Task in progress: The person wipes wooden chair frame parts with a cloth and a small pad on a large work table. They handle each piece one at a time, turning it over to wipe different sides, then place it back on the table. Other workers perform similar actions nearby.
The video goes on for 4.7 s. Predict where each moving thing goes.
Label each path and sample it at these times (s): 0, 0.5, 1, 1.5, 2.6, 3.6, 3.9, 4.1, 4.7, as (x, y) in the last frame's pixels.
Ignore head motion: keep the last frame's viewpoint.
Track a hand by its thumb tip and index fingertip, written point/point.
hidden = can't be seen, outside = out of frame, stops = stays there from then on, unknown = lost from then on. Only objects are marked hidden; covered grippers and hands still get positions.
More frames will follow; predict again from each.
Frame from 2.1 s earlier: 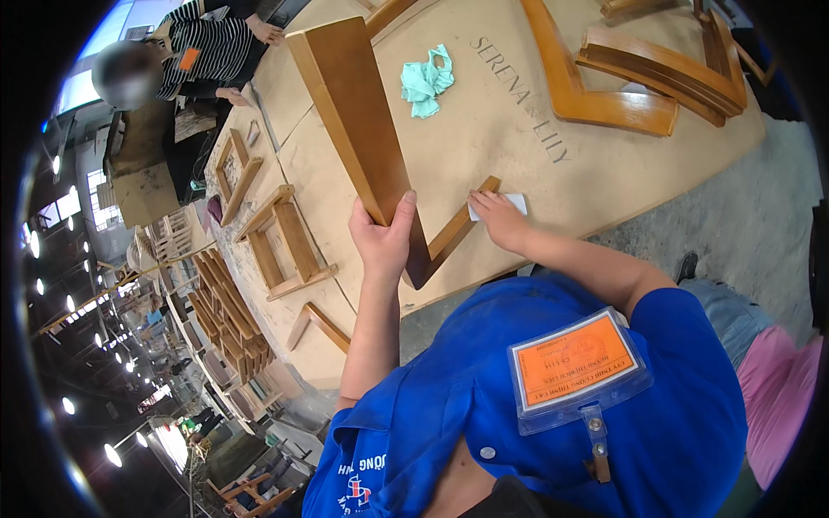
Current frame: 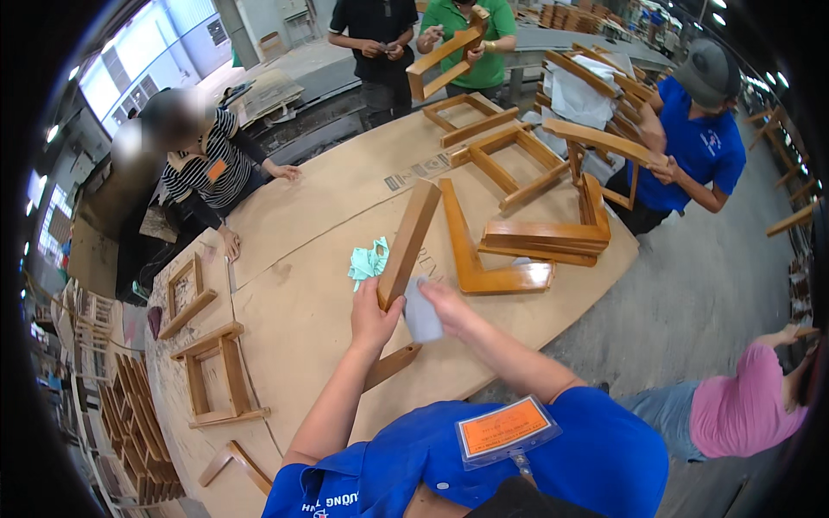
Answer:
L-shaped wooden chair part: (400, 263) (406, 258) (414, 261) (429, 268) (341, 365) (349, 359) (348, 360) (349, 357) (348, 347)
small white-grey sanding pad: (421, 311) (430, 285) (435, 287) (492, 187) (434, 297) (399, 325) (382, 344) (407, 320) (389, 328)
left hand: (399, 299)/(382, 278) (402, 299)/(383, 277) (407, 305)/(391, 283) (421, 314)/(408, 286) (327, 393)/(317, 371) (337, 384)/(328, 367) (335, 384)/(325, 366) (335, 380)/(324, 363) (329, 370)/(320, 356)
right hand: (411, 297)/(400, 303) (434, 259)/(419, 262) (443, 251)/(430, 252) (492, 195)/(494, 169) (435, 299)/(431, 292) (405, 331)/(390, 319) (394, 347)/(380, 339) (410, 325)/(401, 320) (391, 330)/(385, 330)

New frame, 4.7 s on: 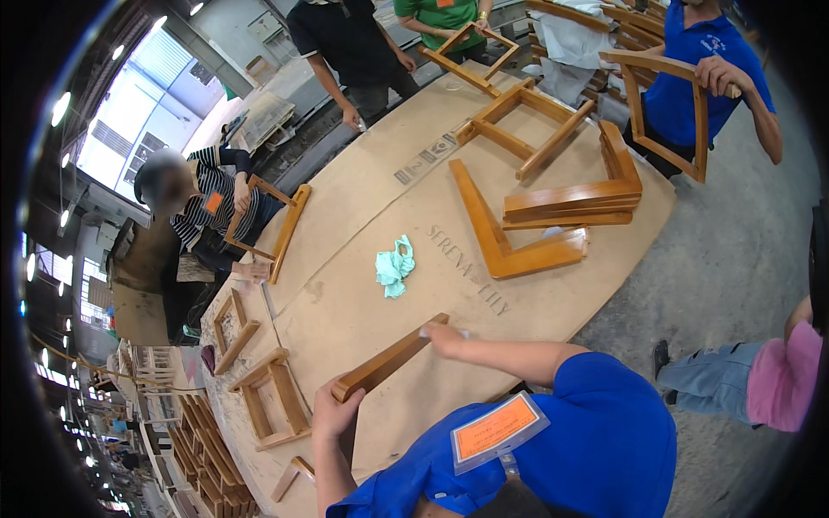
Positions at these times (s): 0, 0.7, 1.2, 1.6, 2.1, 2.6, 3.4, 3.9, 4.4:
L-shaped wooden chair part: (378, 366) (364, 379) (349, 310) (375, 275) (377, 275) (370, 279) (385, 284) (387, 296) (384, 311)
small white-grey sanding pad: (426, 333) (455, 319) (448, 306) (388, 265) (391, 310) (381, 302) (413, 285) (417, 245) (389, 223)
left hand: (362, 393)/(354, 380) (344, 389)/(357, 379) (373, 382)/(382, 364) (391, 313)/(368, 282) (394, 322)/(368, 290) (395, 325)/(365, 294) (407, 334)/(379, 298) (404, 339)/(375, 307) (398, 349)/(376, 318)
right hand: (428, 334)/(423, 335) (459, 323)/(448, 314) (450, 301)/(435, 288) (407, 274)/(377, 258) (389, 333)/(360, 332) (395, 334)/(362, 338) (418, 317)/(388, 311) (411, 278)/(387, 269) (419, 220)/(376, 206)

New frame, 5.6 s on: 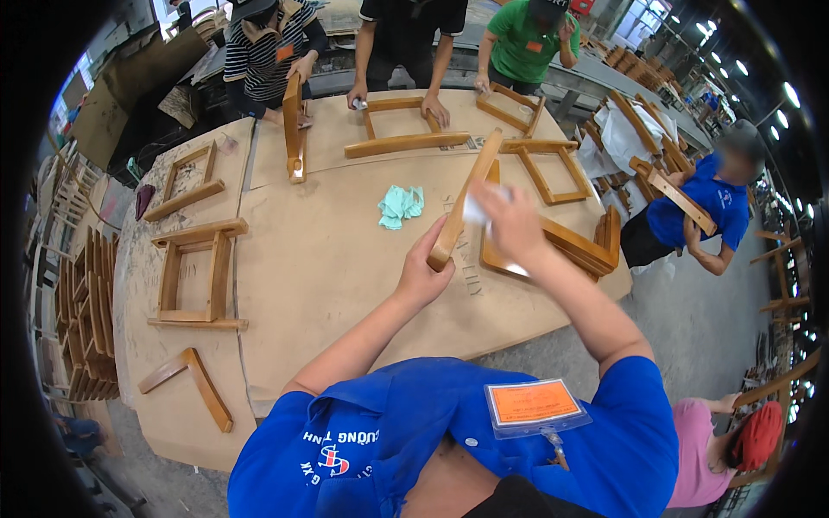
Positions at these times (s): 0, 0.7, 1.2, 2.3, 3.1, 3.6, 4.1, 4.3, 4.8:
L-shaped wooden chair part: (453, 227) (449, 223) (384, 208) (364, 296) (360, 294) (346, 299) (348, 291) (337, 264) (400, 196)
small white-grey sanding pad: (479, 206) (465, 225) (502, 193) (388, 287) (407, 281) (392, 274) (369, 292) (364, 288) (414, 234)
left hand: (450, 261)/(443, 217) (443, 263)/(438, 220) (388, 262)/(373, 235) (354, 298)/(341, 285) (329, 277)/(324, 268) (312, 283)/(311, 279) (296, 260)/(318, 260) (306, 248)/(330, 246) (402, 219)/(388, 200)
right hand: (499, 212)/(477, 184) (487, 232)/(464, 201) (499, 199)/(496, 187) (394, 292)/(382, 279) (410, 288)/(398, 270) (398, 281)/(389, 266) (386, 297)/(371, 278) (387, 302)/(368, 279) (419, 240)/(412, 204)

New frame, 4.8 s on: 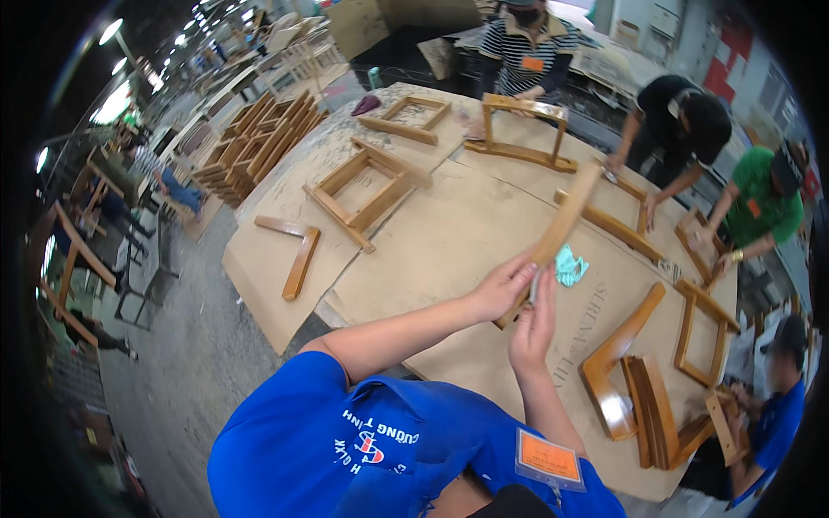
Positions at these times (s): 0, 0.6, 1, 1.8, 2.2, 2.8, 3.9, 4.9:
L-shaped wooden chair part: (549, 246) (584, 263) (585, 315) (469, 329) (454, 337) (452, 338) (451, 343) (473, 296)
small white-grey sanding pad: (535, 285) (574, 308) (608, 324) (522, 379) (546, 349) (520, 360) (557, 328) (566, 367)
left hand: (537, 266)/(541, 244) (569, 277)/(571, 259) (517, 311)/(516, 322) (457, 300)/(460, 300) (445, 341)/(446, 307) (428, 341)/(446, 314) (438, 340)/(456, 328) (477, 281)/(471, 280)
right hand: (537, 293)/(552, 259) (576, 299)/(588, 275) (579, 320)/(616, 299) (525, 365)/(516, 367) (528, 355)/(525, 338) (498, 368)/(496, 348) (556, 334)/(563, 323) (575, 361)/(575, 350)

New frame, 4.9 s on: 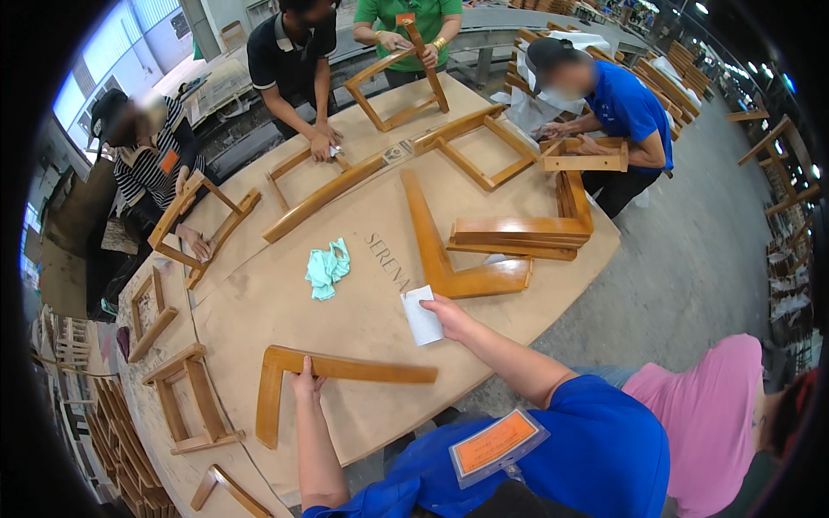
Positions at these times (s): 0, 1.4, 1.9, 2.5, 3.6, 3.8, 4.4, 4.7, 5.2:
L-shaped wooden chair part: (317, 365) (315, 356) (321, 352) (317, 354) (345, 376) (357, 379) (288, 436) (203, 506) (188, 515)
small white-grey sanding pad: (421, 316) (382, 352) (438, 342) (470, 332) (432, 370) (445, 371) (419, 336) (344, 289) (308, 413)
left hand: (304, 357)/(302, 359) (313, 415)/(307, 393) (311, 412)/(304, 389) (329, 428)/(312, 410) (335, 408)/(307, 394) (341, 409)/(316, 397) (286, 492)/(293, 457) outside outside
right hand: (420, 305)/(410, 299) (375, 364)/(364, 348) (415, 351)/(411, 334) (472, 335)/(465, 321) (444, 389)/(418, 361) (458, 387)/(430, 362) (429, 346)/(391, 332) (341, 316)/(320, 279) (321, 423)/(290, 409)

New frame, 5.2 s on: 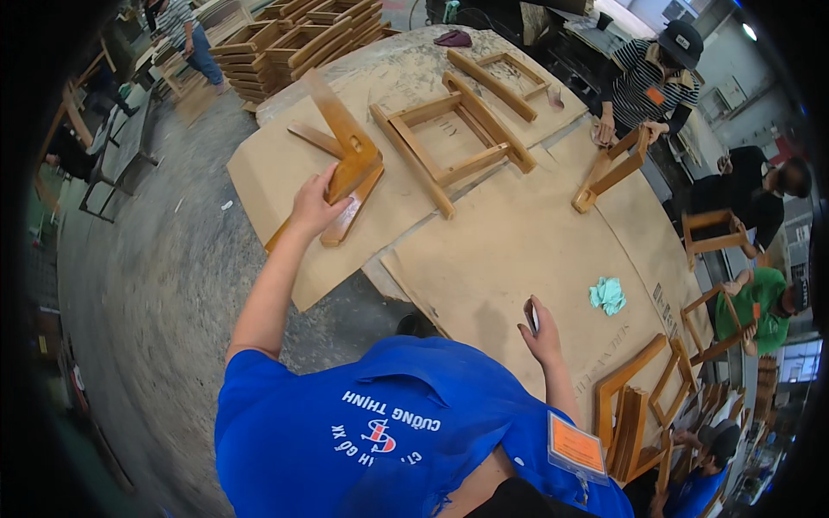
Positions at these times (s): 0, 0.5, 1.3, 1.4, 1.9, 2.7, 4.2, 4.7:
L-shaped wooden chair part: (352, 145) (352, 152) (371, 170) (373, 168) (377, 180) stops
small white-grey sanding pad: (534, 317) (538, 380) (515, 383) (517, 384) (580, 395) (609, 377) (548, 358) (559, 370)
L-shaped wooden chair part: (609, 385) (609, 385) (609, 385) (609, 385) (609, 385) (615, 367) (599, 317) (603, 325)
left hand: (349, 200)/(336, 164) (369, 190)/(353, 171) (359, 202)/(349, 175) (365, 200)/(354, 175) (382, 229)/(373, 209) (479, 300)/(480, 282) (575, 344)/(576, 334) (581, 349)/(581, 340)
right hand: (521, 328)/(535, 299) (524, 387)/(541, 364) (504, 392)/(518, 377) (507, 393)/(521, 379) (574, 401)/(580, 397) (595, 382)/(611, 373) (533, 365)/(535, 351) (546, 360)/(546, 349)

